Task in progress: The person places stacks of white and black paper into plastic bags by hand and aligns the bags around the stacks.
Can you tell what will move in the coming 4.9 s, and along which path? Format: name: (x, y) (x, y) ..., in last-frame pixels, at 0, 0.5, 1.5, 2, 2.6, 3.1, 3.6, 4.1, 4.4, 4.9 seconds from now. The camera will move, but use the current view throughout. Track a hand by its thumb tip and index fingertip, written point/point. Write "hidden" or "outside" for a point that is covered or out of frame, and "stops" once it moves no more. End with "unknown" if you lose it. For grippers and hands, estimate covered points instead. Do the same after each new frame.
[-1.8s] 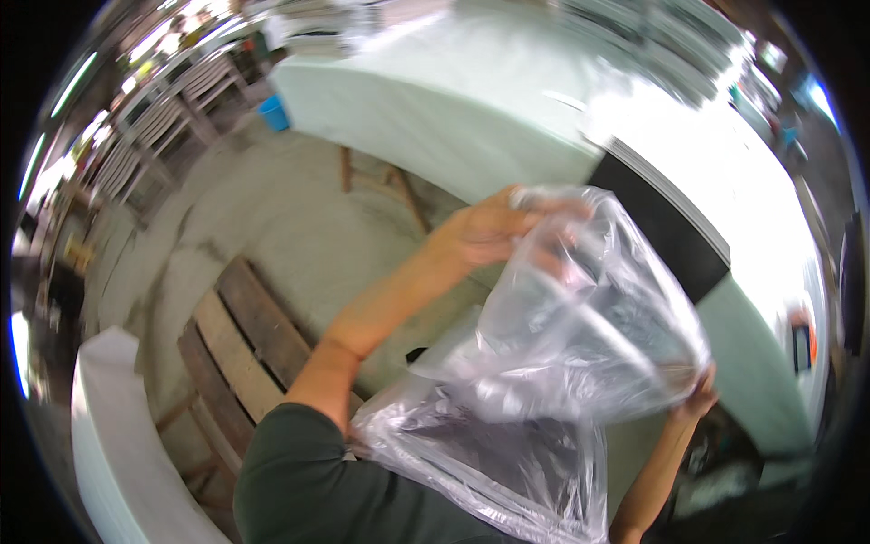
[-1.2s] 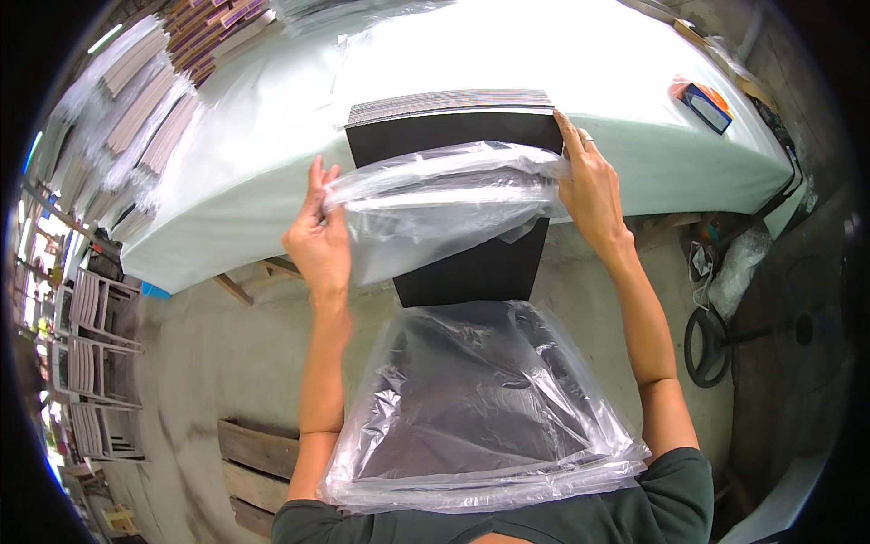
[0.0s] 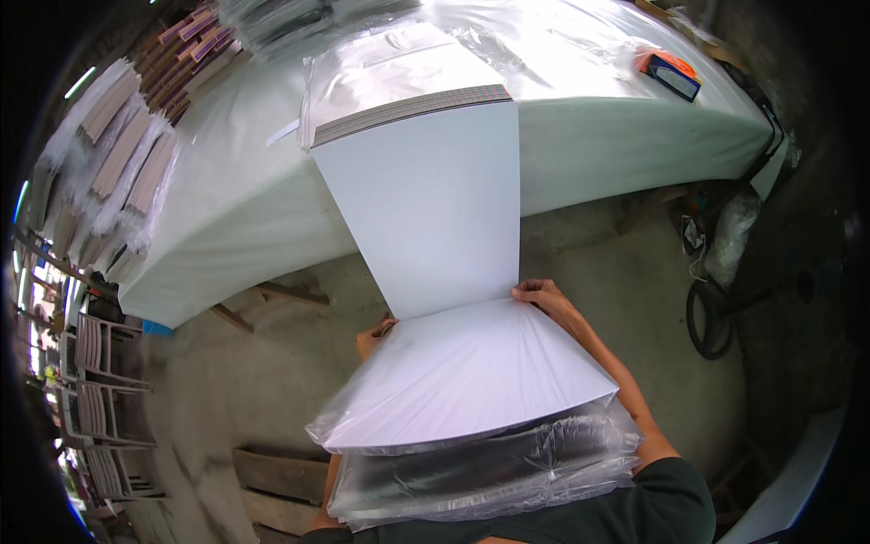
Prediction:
clear plastic bag: hidden (403, 63) (393, 58) (242, 42) (286, 205) (389, 206) (390, 222) (423, 228) (429, 229) (432, 232)
left hand: (392, 340)/(394, 331) (315, 101)/(311, 70) (398, 45)/(404, 42) (164, 67)/(148, 51) (404, 165)/(400, 112) (405, 183)/(395, 110) (345, 203)/(348, 125) (408, 222)/(417, 196) (412, 210)/(426, 198) (423, 217)/(444, 226)
right hand: (513, 293)/(518, 296) (480, 76)/(489, 70) (410, 65)/(403, 37) (457, 70)/(445, 58) (441, 50)/(436, 35) (441, 188)/(430, 125) (445, 138)/(430, 165) (456, 137)/(465, 172) (460, 142)/(478, 171) (475, 134)/(484, 172)

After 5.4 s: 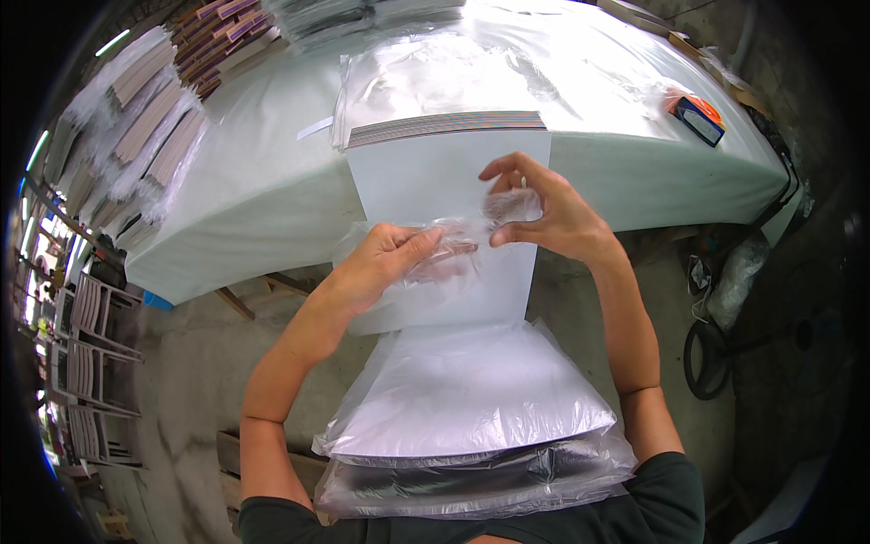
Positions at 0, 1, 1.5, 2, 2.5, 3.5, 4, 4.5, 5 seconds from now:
clear plastic bag: (435, 258) (435, 249) (415, 282) (388, 327) (470, 221) (462, 303) (467, 393) stops
black and white paper stack: (453, 222) (453, 222) (453, 222) (453, 222) (453, 222) (462, 302) (467, 393) stops
clear plastic bag: hidden hidden hidden hidden hidden hidden (431, 83) (439, 65) (514, 121)
left hand: (444, 240)/(463, 243) (421, 223)/(408, 167) (271, 267)/(302, 230) (297, 255)/(306, 225) (349, 213)/(337, 179) (397, 313)/(397, 306) (301, 255)/(289, 234) (455, 65)/(439, 46) (505, 150)/(482, 117)
right hand: (495, 204)/(503, 195) (494, 225)/(512, 225) (590, 271)/(564, 260) (555, 328)/(538, 318) (559, 179)/(558, 124) (529, 298)/(530, 296) (568, 145)/(569, 137) (444, 60)/(456, 40) (508, 73)/(496, 64)

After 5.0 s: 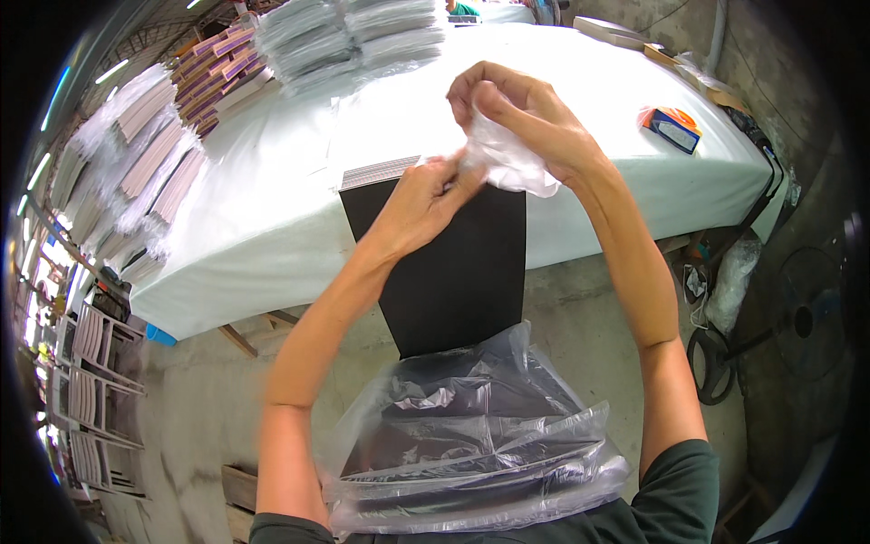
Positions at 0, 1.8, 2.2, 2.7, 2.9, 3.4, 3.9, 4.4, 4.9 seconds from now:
clear plastic bag: (489, 156) (415, 314) (412, 318) (350, 342) (392, 312) (478, 322) (394, 311) (428, 249) (433, 270)
left hand: (481, 185)/(461, 155) (421, 245)/(451, 259) (400, 254)/(408, 220) (342, 312)/(364, 262) (346, 331)/(369, 287) (383, 426)/(419, 415) (331, 328)/(350, 308) (339, 253)/(324, 207) (330, 264)/(346, 244)
right hand: (475, 116)/(467, 106) (446, 299)/(431, 288) (479, 253)/(493, 236) (477, 294)/(471, 301) (529, 230)/(500, 214) (590, 159)/(562, 174) (509, 306)/(486, 295) (539, 198)/(527, 153) (549, 233)/(534, 220)

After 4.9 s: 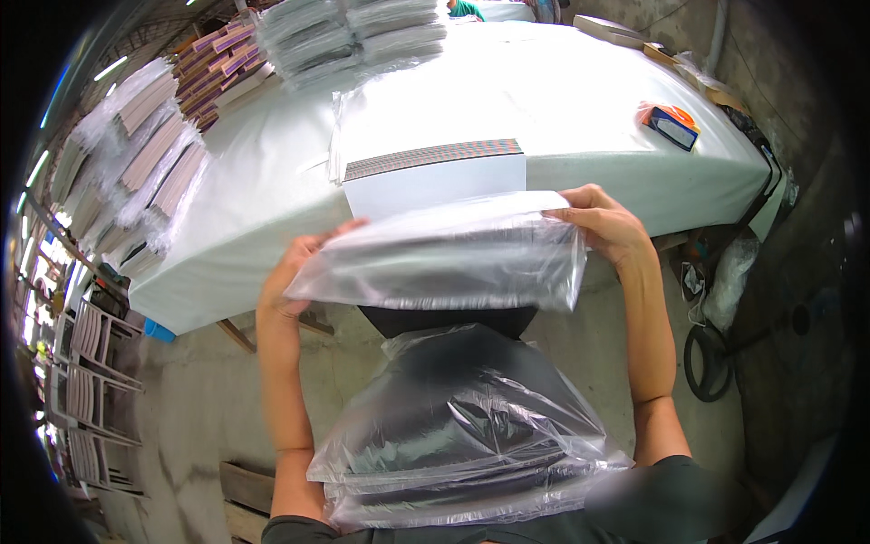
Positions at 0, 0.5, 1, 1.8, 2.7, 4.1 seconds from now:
clear plastic bag: (442, 256) (452, 339) (462, 371) (465, 377) stops
black and white paper stack: (446, 272) (452, 339) (462, 372) stops
clear plastic bag: hidden hidden (429, 103) (429, 103) (434, 91) (366, 154)
left hand: (337, 250)/(353, 232) (396, 353)/(401, 349) (397, 364)/(397, 358) (425, 114)/(422, 101) (428, 70)/(441, 75) (367, 123)/(360, 53)
right hand: (555, 224)/(540, 211) (526, 323)/(524, 321) (534, 328)/(539, 322) (484, 108)/(487, 111) (427, 88)/(451, 71) (490, 85)/(487, 56)

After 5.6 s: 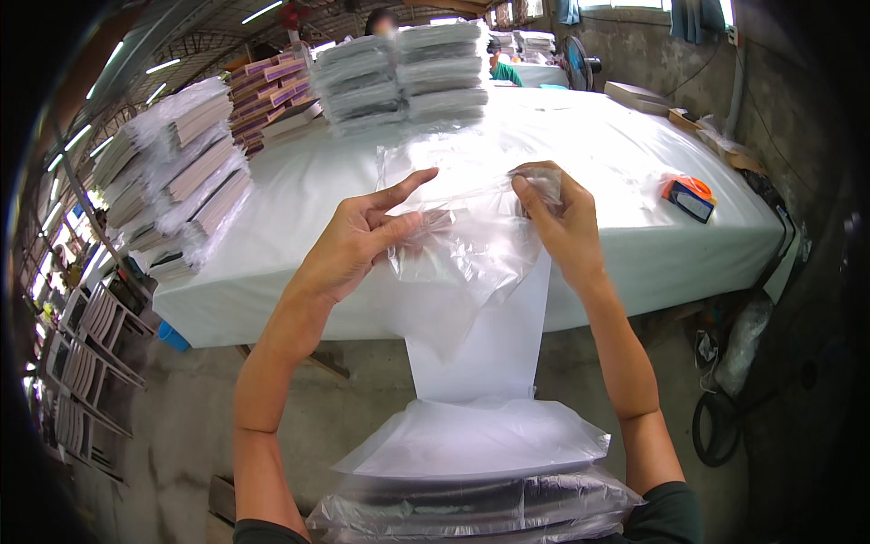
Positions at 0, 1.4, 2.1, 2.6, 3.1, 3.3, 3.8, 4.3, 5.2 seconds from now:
clear plastic bag: (462, 252) (424, 301) (433, 296) (465, 322) (458, 387) (441, 366) (456, 368) (364, 380) (406, 376)
left hand: (417, 213)/(427, 182) (452, 313)/(473, 279) (450, 354)/(471, 313) (421, 339)/(432, 317) (461, 372)/(484, 325) (422, 316)/(427, 264) (493, 379)/(495, 326) (300, 346)/(320, 325) (289, 357)/(313, 342)
right hand: (517, 183)/(514, 184) (468, 333)/(454, 327) (464, 361)/(464, 355) (512, 364)/(523, 353) (464, 372)/(460, 370) (482, 389)/(491, 384) (488, 315)/(496, 307) (528, 346)/(523, 350) (571, 396)/(550, 388)

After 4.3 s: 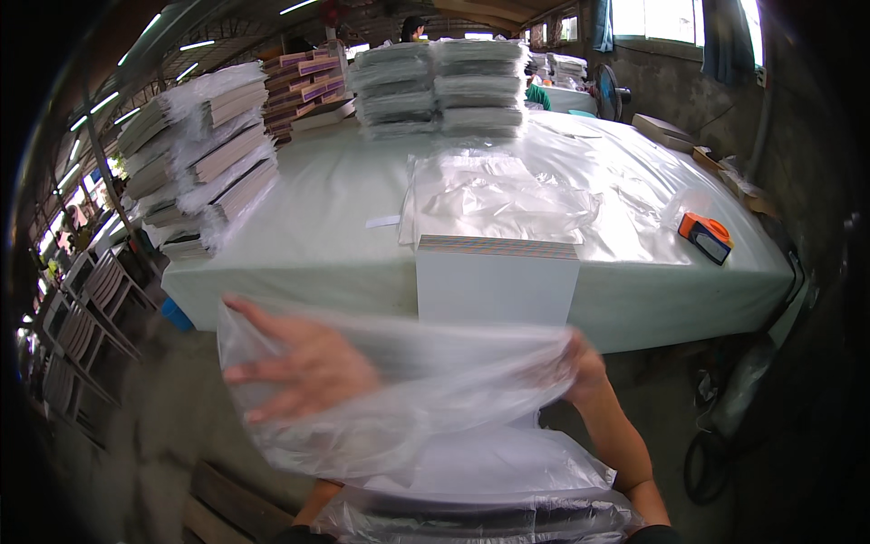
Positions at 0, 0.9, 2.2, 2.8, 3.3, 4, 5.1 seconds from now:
clear plastic bag: (401, 388) (440, 387) (505, 339) (478, 452) (490, 447) stops
black and white paper stack: (492, 306) (492, 306) (502, 356) (478, 452) (490, 447) stops
clear plastic bag: hidden hidden hidden (533, 206) (533, 206) (501, 208) (515, 327)
left hand: (331, 346)/(353, 329) (317, 356)/(343, 344) (409, 341)/(430, 339) (415, 400)/(417, 404) (496, 217)/(479, 166) (484, 147)/(509, 155) (492, 251)/(506, 268)
right hand: (549, 371)/(544, 375) (583, 423)/(563, 413) (577, 331)/(563, 322) (562, 407)/(564, 404) (582, 196)/(584, 188) (521, 255)/(538, 178) (586, 261)/(594, 245)

